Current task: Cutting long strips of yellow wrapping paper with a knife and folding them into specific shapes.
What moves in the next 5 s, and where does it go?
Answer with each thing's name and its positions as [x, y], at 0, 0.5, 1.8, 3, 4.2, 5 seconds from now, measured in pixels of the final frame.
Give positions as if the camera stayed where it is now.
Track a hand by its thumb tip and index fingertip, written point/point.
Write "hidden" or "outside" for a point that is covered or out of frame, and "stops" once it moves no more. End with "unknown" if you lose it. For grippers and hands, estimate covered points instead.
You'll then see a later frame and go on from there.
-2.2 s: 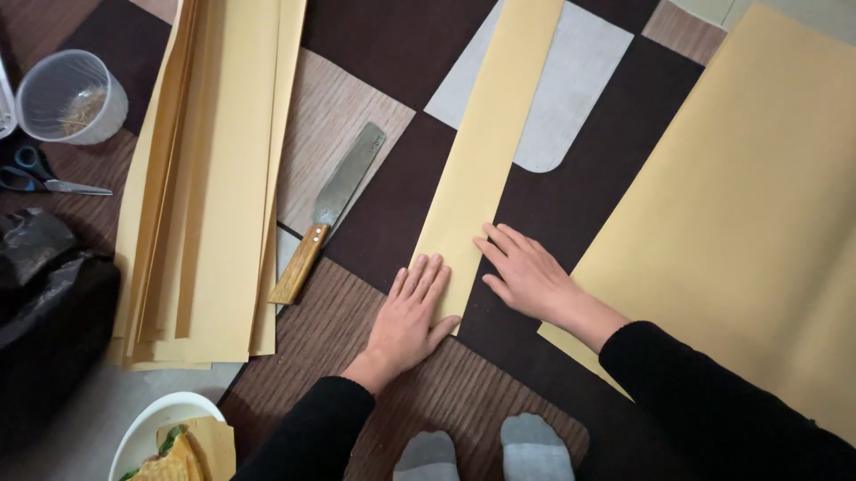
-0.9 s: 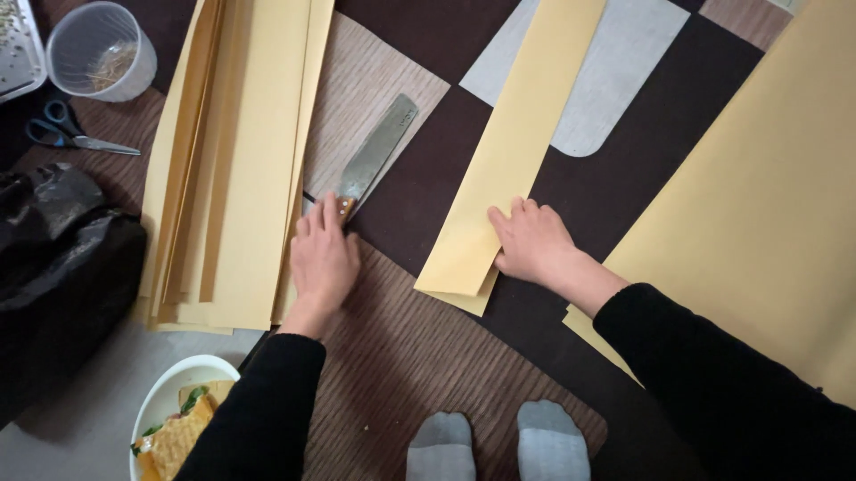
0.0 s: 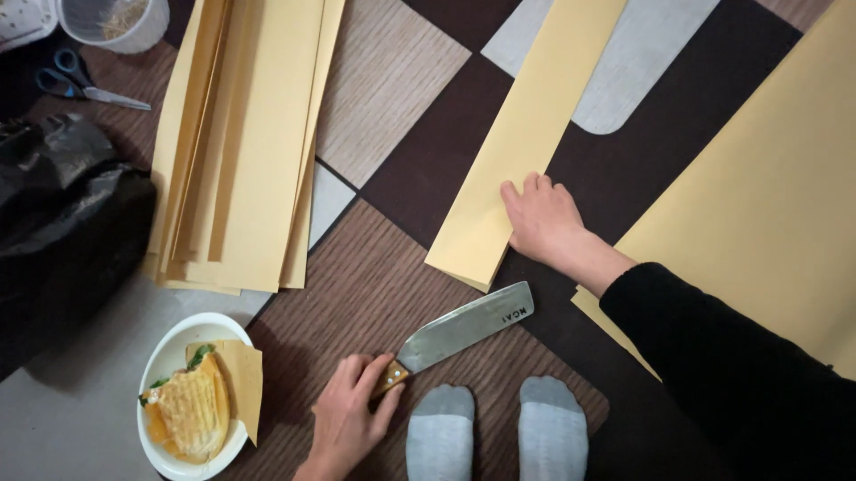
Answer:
wooden-handled knife: [425, 347] [418, 325] [408, 314] [406, 316] [401, 310] [411, 327]
left hand: [399, 390]/[388, 357] [403, 369]/[390, 337] [400, 361]/[384, 332] [397, 361]/[380, 331] [391, 355]/[374, 327] [399, 375]/[384, 343]
right hand: [522, 224]/[520, 191] [529, 215]/[513, 183] [489, 229]/[496, 178] [488, 238]/[497, 178] [488, 237]/[498, 177] [494, 252]/[496, 192]

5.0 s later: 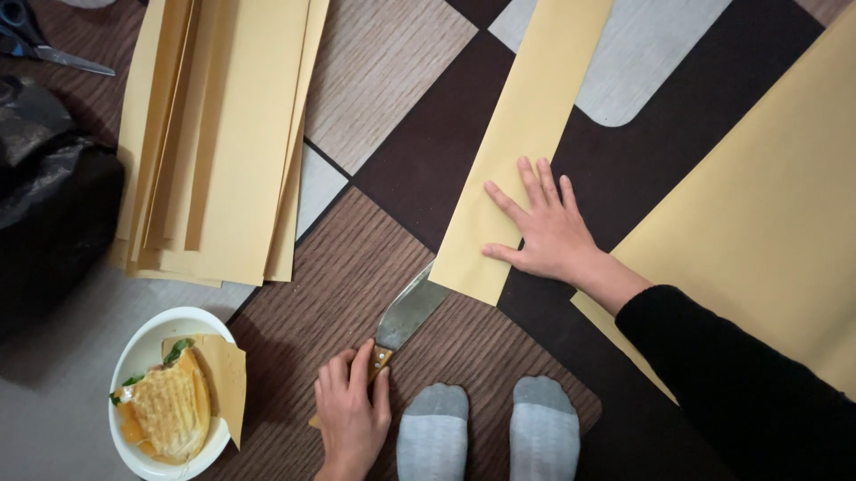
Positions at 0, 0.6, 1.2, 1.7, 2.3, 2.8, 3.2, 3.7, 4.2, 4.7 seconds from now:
wooden-handled knife: [397, 327] [392, 334] [396, 322] [402, 302] [407, 278] [407, 303] [408, 292] [410, 280] [415, 258] [414, 288]
folded yellow paper strip: [532, 107] [532, 111] [532, 113] [535, 112] [536, 108] [531, 119] [530, 121] [531, 122] [531, 121] [520, 138]
left hand: [384, 376]/[368, 343] [380, 380]/[364, 346] [384, 367]/[367, 337] [388, 348]/[373, 317] [394, 321]/[380, 290] [392, 346]/[379, 314] [392, 338]/[378, 307] [395, 325]/[380, 295] [402, 301]/[389, 273] [398, 330]/[384, 298]
right hand: [486, 249]/[491, 185] [488, 249]/[502, 178] [487, 250]/[501, 179] [489, 251]/[503, 180] [489, 251]/[503, 180] [488, 262]/[500, 193] [488, 265]/[510, 190] [488, 267]/[515, 189] [487, 268]/[513, 190] [486, 288]/[508, 210]

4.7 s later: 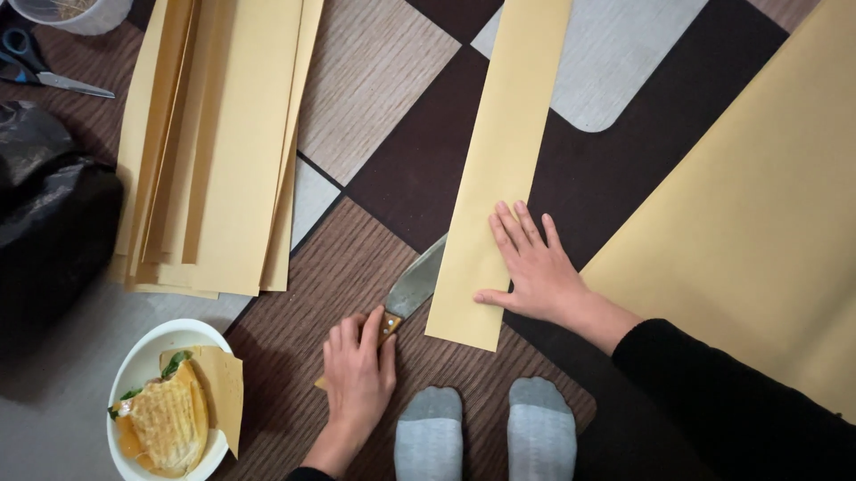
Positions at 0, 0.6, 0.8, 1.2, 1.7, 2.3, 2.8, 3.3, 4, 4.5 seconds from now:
wooden-handled knife: [405, 297] [407, 279] [408, 272] [410, 261] [413, 242] [415, 222] [418, 215] [418, 215] [415, 217] [422, 229]
left hand: [391, 339]/[376, 307] [391, 322]/[378, 291] [392, 314]/[378, 284] [395, 304]/[382, 273] [401, 286]/[388, 259] [403, 264]/[392, 237] [435, 267]/[439, 237] [469, 279]/[467, 245] [409, 251]/[382, 216] [414, 266]/[396, 239]
right hand: [477, 295]/[496, 217] [476, 297]/[498, 218] [477, 297]/[497, 218] [477, 298]/[497, 219] [475, 301]/[495, 220] [475, 301]/[495, 220] [475, 303]/[494, 223] [492, 155]/[505, 115] [494, 102]/[504, 65] [494, 98]/[505, 62]

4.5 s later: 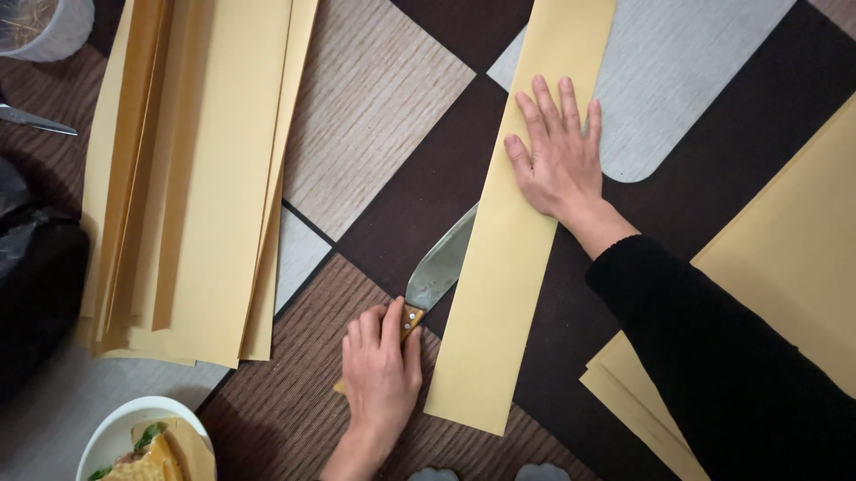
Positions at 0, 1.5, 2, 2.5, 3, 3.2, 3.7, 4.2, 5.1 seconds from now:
wooden-handled knife: [425, 287] [433, 248] [438, 226] [441, 200] [452, 208] [453, 196] [454, 176] [458, 161] [468, 122]
left hand: [415, 330]/[396, 299] [422, 290]/[406, 258] [431, 267]/[414, 239] [434, 242]/[419, 214] [442, 250]/[427, 219] [443, 238]/[430, 207] [445, 218]/[431, 188] [449, 203]/[435, 173] [458, 167]/[444, 137]

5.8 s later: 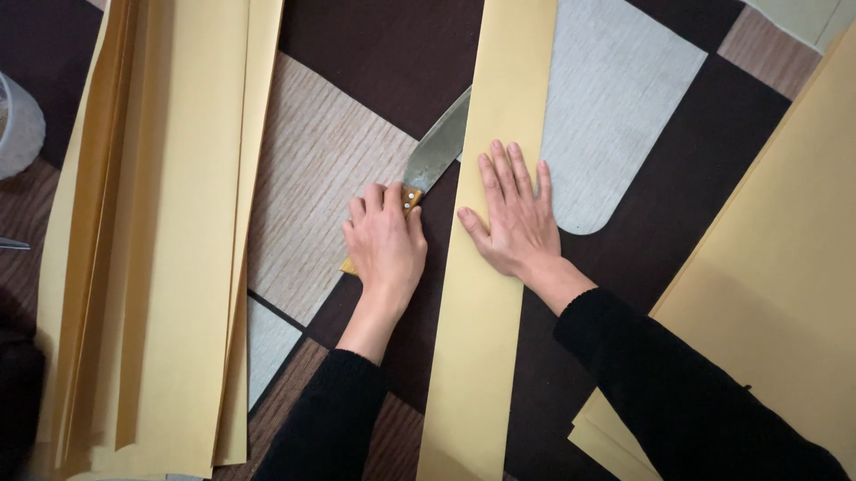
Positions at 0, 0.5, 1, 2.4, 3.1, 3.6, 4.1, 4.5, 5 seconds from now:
wooden-handled knife: [424, 168] [424, 178] [422, 163] [424, 104] [426, 80] [427, 64] [416, 53] [370, 131] [361, 191]
folded yellow paper strip: [486, 254] [482, 257] [482, 255] [482, 242] [481, 237] [480, 235] [477, 231] [479, 233] [480, 250]
left hand: [420, 215]/[400, 191] [419, 223]/[401, 196] [418, 204]/[400, 179] [422, 142]/[403, 118] [422, 115]/[402, 92] [426, 97]/[409, 76] [418, 92]/[394, 65] [375, 178]/[351, 155] [339, 280]/[290, 250]
right hand: [462, 210]/[482, 158] [459, 218]/[479, 165] [454, 219]/[474, 167] [453, 210]/[474, 159] [450, 208]/[472, 157] [449, 207]/[472, 157] [450, 197]/[472, 147] [458, 197]/[483, 146] [483, 266]/[502, 210]

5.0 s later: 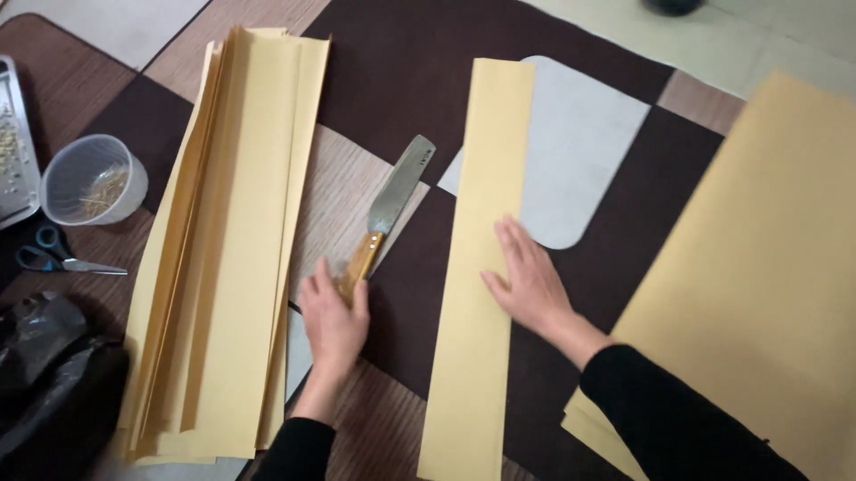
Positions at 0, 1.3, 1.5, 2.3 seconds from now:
folded yellow paper strip: [481, 259] [463, 254] [461, 268] [400, 263]
left hand: [364, 287]/[325, 261] [435, 359]/[435, 358] [425, 369]/[423, 371] [353, 438]/[354, 421]
right hand: [485, 273]/[498, 224] [492, 323]/[508, 293] [490, 304]/[498, 297] [431, 274]/[426, 232]

